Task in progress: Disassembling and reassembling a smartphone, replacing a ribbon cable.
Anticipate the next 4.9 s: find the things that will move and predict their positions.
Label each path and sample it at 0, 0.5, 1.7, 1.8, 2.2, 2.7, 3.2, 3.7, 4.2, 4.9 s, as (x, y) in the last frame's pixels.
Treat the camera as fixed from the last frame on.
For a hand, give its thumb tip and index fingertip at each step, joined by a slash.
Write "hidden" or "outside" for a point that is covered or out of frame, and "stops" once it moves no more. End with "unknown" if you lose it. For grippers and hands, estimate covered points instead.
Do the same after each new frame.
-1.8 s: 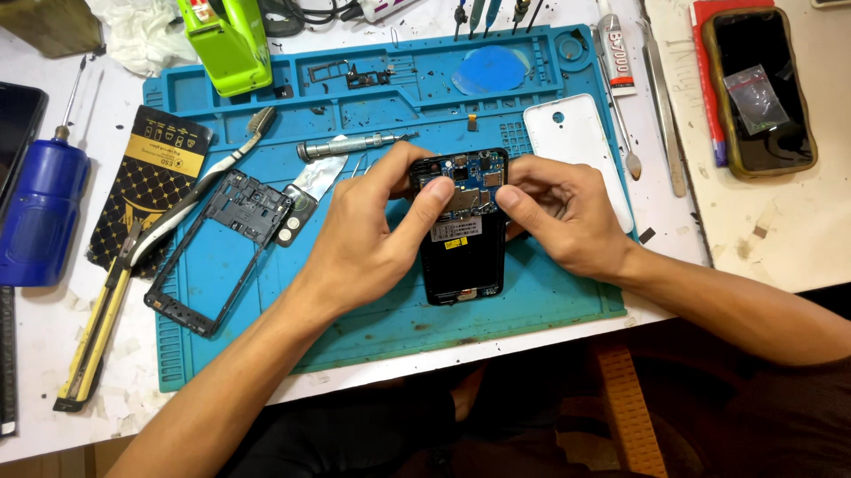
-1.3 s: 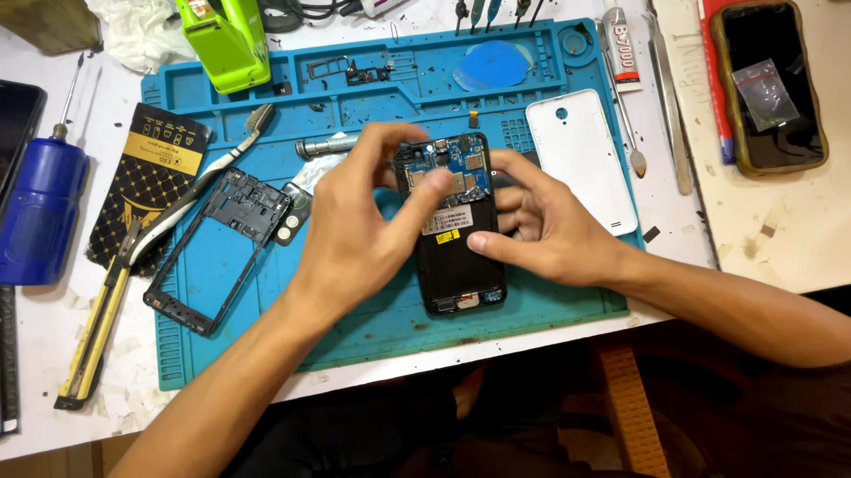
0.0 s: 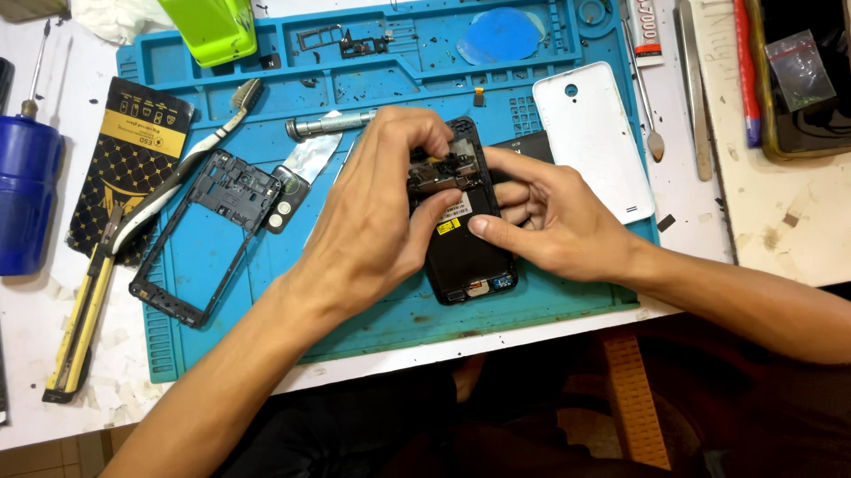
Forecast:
opened black smartphone body: (459, 215) (448, 216) (446, 221) (448, 221) (445, 221) (446, 228) (461, 218) (458, 210) (468, 226) (467, 219)
blue phone motherboard: (443, 173) (439, 171) (439, 173) (441, 174) (439, 173) (440, 186) (456, 170) (461, 161) (475, 191) (470, 181)
left hand: (447, 194)/(437, 152) (431, 159)/(420, 145) (429, 154)/(421, 148) (432, 156)/(423, 153) (432, 156)/(421, 136) (435, 168)/(416, 173) (426, 158)/(392, 195) (436, 170)/(397, 193) (440, 181)/(421, 211) (447, 179)/(402, 204)
right hand: (473, 226)/(451, 158) (470, 228)/(446, 157) (467, 235)/(445, 167) (467, 235)/(445, 167) (467, 236)/(444, 171) (476, 234)/(457, 196) (491, 188)/(483, 180) (492, 185)/(497, 184) (509, 188)/(504, 178) (498, 188)/(491, 173)

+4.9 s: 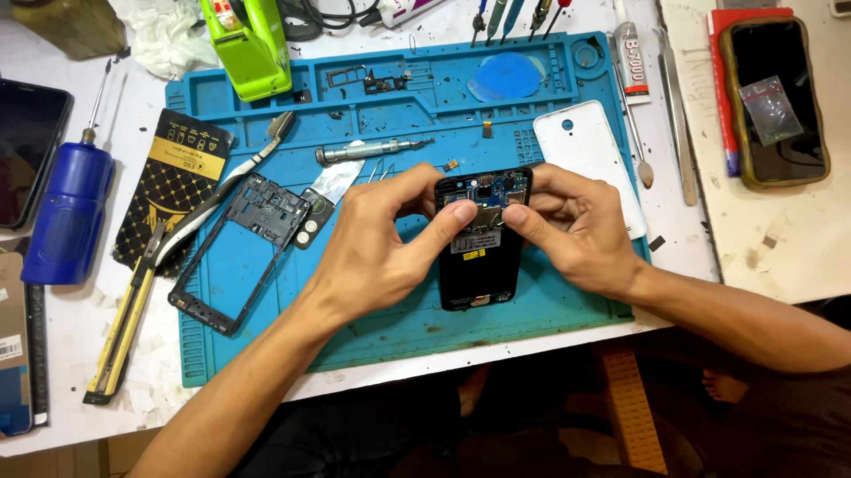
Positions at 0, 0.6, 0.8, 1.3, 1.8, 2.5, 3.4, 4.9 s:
opened black smartphone body: (481, 239) (472, 241) (465, 247) stops
blue phone motherboard: (484, 206) (465, 197) (460, 202) (457, 201) (456, 203) (455, 201) (451, 199) (441, 198)
left hand: (466, 205)/(426, 225) (438, 183)/(440, 175) (435, 190)/(434, 185) (438, 196)/(428, 172) (440, 209)/(423, 188) (440, 236)/(429, 242) (439, 237)/(441, 226) (442, 271)/(426, 249)
right hand: (508, 212)/(501, 198) (489, 218)/(478, 198) (487, 229)/(495, 194) (488, 218)/(481, 173) (472, 228)/(477, 195) (469, 226)/(473, 191) (466, 221)/(457, 215) (448, 221)/(453, 215)

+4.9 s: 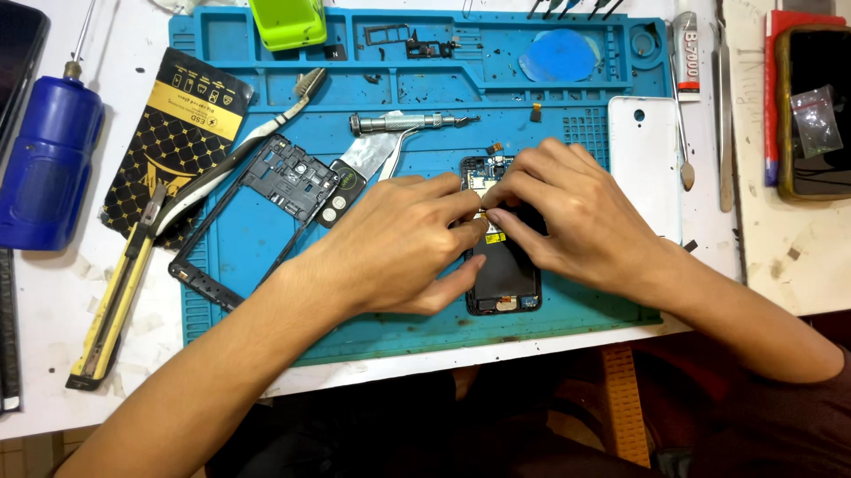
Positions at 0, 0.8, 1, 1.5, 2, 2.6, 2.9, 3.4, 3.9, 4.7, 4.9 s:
left hand: (481, 261)/(463, 237) (482, 262)/(461, 236) (482, 262)/(461, 236) (483, 264)/(461, 236) (485, 265)/(459, 241) (488, 256)/(463, 239) (490, 249)/(484, 219) (489, 237)/(490, 210) (495, 244)/(489, 214) (495, 254)/(494, 213) (494, 252)/(490, 215)
right hand: (490, 207)/(497, 202) (492, 209)/(499, 201) (490, 202)/(499, 201) (486, 202)/(499, 199) (493, 195)/(503, 194) (489, 195)/(498, 194) (495, 196)/(496, 195) (493, 195)/(495, 193) (498, 192)/(504, 192) stops

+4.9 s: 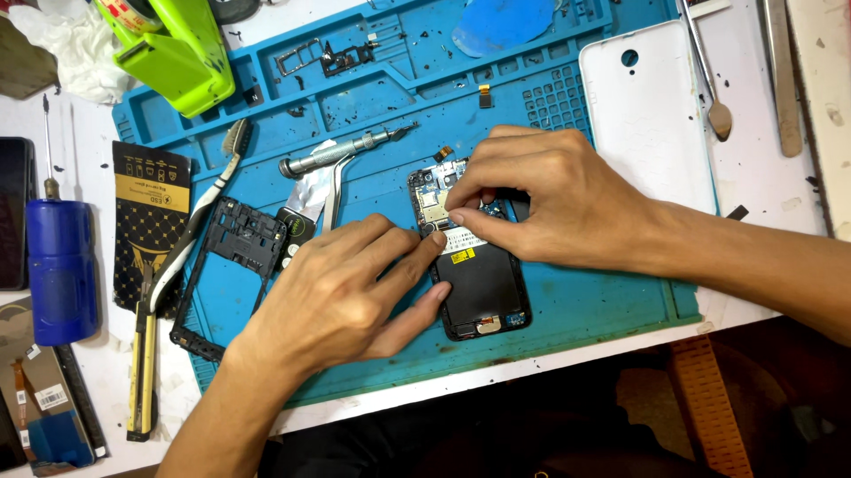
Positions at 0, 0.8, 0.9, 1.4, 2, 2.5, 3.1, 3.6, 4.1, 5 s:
blue phone motherboard: (437, 197) (437, 198) (438, 199) (439, 198) (437, 196) (433, 196) (434, 198) (436, 196) (440, 200) (456, 200)
curved metal tweezers: (334, 197) (334, 197) (334, 197) (334, 197) (334, 197) (334, 197) (334, 197) (334, 197) (366, 210) (427, 261)
left hand: (447, 282)/(437, 239) (456, 284)/(438, 232) (458, 281)/(440, 227) (464, 283)/(442, 231) (473, 275)/(442, 233) (463, 288)/(441, 235) (448, 289)/(433, 232) (278, 201)/(251, 231) (366, 237)/(346, 207) (423, 275)/(391, 293)
right hand: (452, 206)/(453, 208) (448, 208)/(448, 208) (448, 208)/(448, 208) (449, 209)/(451, 208) (448, 210)/(452, 211) (445, 214)/(447, 212) (447, 221)/(446, 215) (445, 227)/(445, 218) (456, 224)/(451, 213) (464, 234)/(446, 158)

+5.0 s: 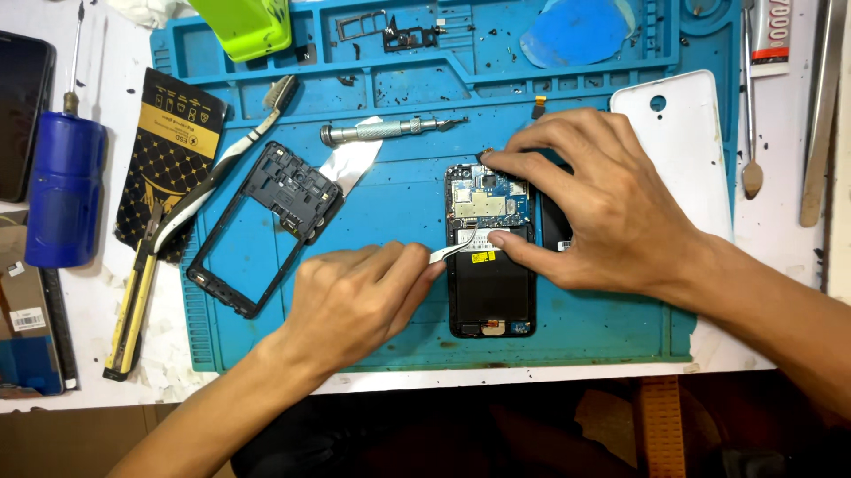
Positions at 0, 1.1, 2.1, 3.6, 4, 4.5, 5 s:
curved metal tweezers: (445, 252) (450, 255) (455, 259) (448, 227) stops
left hand: (439, 266)/(404, 276) (439, 265)/(409, 287) (441, 266)/(408, 288) (424, 229)/(386, 226) (420, 228)/(386, 229) (410, 223)/(392, 230) (430, 232)/(390, 235)
right hand: (488, 234)/(489, 157) (491, 225)/(489, 158) (494, 213)/(496, 159) (481, 217)/(480, 159) (480, 211)/(481, 180) (489, 216)/(476, 216) (492, 211)/(474, 221)

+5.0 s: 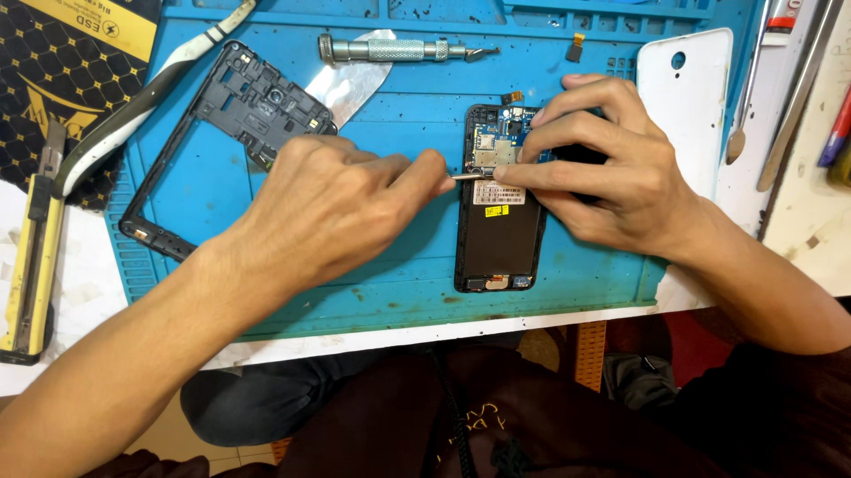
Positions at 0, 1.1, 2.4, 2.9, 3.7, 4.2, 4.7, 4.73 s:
opened black smartphone body: (503, 200) (504, 201) (510, 204) (510, 206) (509, 203) (510, 217) stops
curved metal tweezers: (463, 177) (427, 137) (463, 186) (461, 193) (426, 135) (435, 141) hidden hidden
left hand: (449, 185)/(402, 186) (424, 138)/(375, 152) (447, 189)/(403, 193) (447, 195)/(413, 193) (418, 145)/(382, 168) (441, 153)/(396, 163) (506, 104)/(497, 80) (506, 103)/(499, 79)
right hand: (520, 166)/(502, 176) (530, 175)/(506, 177) (528, 164)/(534, 105) (528, 167)/(534, 120) (549, 185)/(528, 184) (532, 198)/(550, 124) (546, 188)/(576, 114) (553, 179)/(583, 110)

